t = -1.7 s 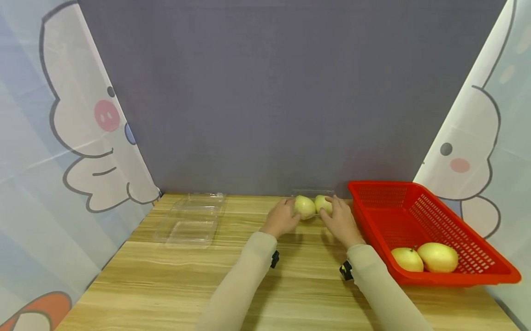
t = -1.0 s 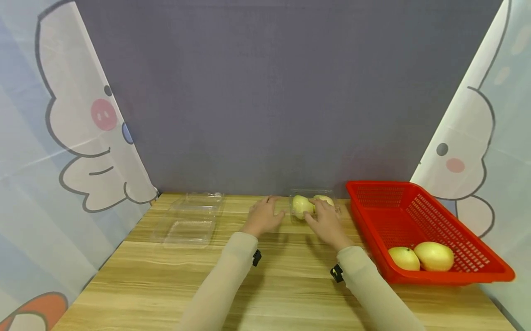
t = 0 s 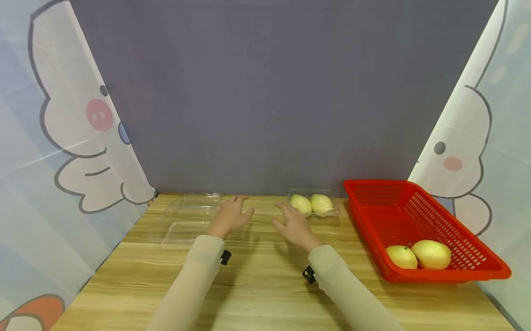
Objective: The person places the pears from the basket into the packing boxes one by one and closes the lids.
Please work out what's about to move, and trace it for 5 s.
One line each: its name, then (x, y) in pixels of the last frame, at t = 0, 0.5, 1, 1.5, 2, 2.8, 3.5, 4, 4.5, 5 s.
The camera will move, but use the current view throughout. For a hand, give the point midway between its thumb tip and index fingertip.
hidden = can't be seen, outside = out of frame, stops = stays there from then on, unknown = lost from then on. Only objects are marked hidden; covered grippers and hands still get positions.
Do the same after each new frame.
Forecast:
clear plastic clamshell box: (190, 220) (190, 220) (190, 220) (190, 220) (190, 220) (190, 220) (197, 222) (202, 225) (204, 227) (207, 227)
left hand: (249, 204) (227, 207) (208, 208) (187, 209) (168, 216) (150, 224) (156, 229) (161, 231) (164, 231) (168, 230)
right hand: (271, 214) (255, 216) (242, 221) (227, 226) (219, 229) (209, 235) (212, 236) (215, 234) (218, 234) (222, 235)

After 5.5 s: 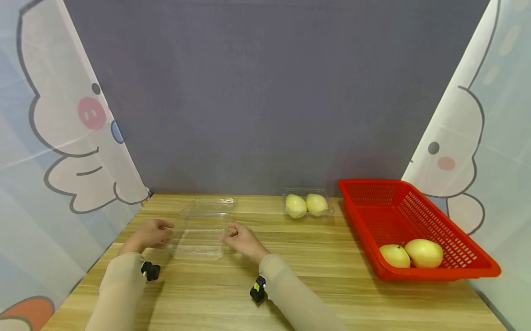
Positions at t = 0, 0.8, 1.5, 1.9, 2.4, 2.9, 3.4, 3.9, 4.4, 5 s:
clear plastic clamshell box: (204, 228) (215, 228) (226, 228) (233, 228) (239, 229) (245, 230) (248, 230) stops
left hand: (165, 232) (177, 235) (192, 235) (199, 235) (207, 235) (212, 234) (215, 234) stops
right hand: (220, 234) (234, 234) (248, 234) (255, 234) (262, 235) (268, 235) (272, 236) (273, 235) (276, 232) (281, 227)

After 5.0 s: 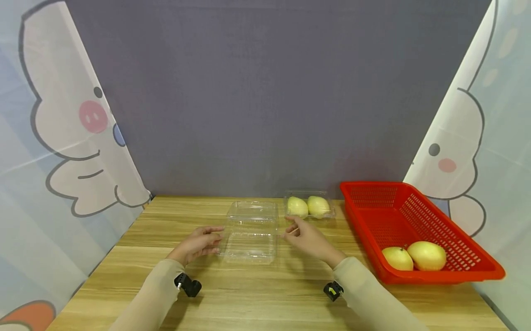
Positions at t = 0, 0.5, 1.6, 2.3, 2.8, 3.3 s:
right hand: (282, 229) (295, 224) (359, 228) (394, 240) (408, 250) (407, 258)

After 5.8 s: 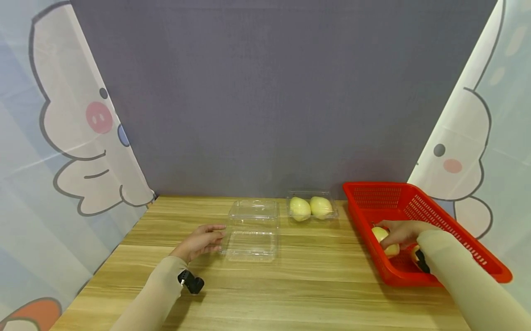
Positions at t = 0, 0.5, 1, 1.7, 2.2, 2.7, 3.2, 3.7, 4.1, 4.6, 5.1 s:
yellow pear: (385, 242) (385, 242) (388, 240) (389, 230) (389, 223) (376, 218) (361, 216) (344, 217) (330, 219) (312, 220) (294, 223)
right hand: (383, 246) (385, 246) (388, 243) (389, 231) (386, 222) (374, 217) (360, 216) (343, 218) (328, 218) (308, 219) (288, 222)

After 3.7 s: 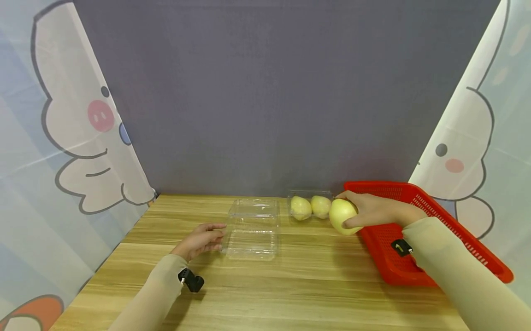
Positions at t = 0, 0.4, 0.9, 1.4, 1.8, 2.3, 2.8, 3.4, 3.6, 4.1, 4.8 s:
yellow pear: (345, 216) (331, 218) (313, 220) (294, 222) (281, 224) (267, 224) (250, 230) (241, 232) (240, 233) stops
right hand: (344, 217) (329, 217) (309, 219) (289, 221) (275, 221) (261, 220) (244, 227) (235, 230) (234, 231) stops

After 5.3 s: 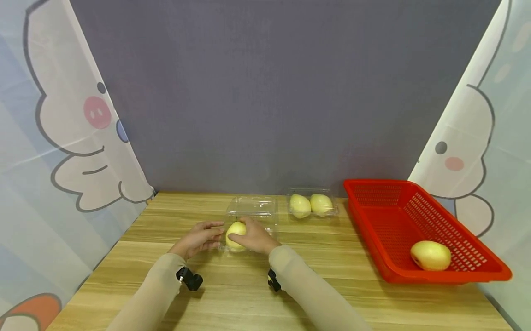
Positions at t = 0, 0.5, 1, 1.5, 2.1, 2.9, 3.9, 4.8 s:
right hand: (231, 230) (230, 231) (231, 229) (231, 230) (233, 225) (235, 219) (251, 203) (309, 192)

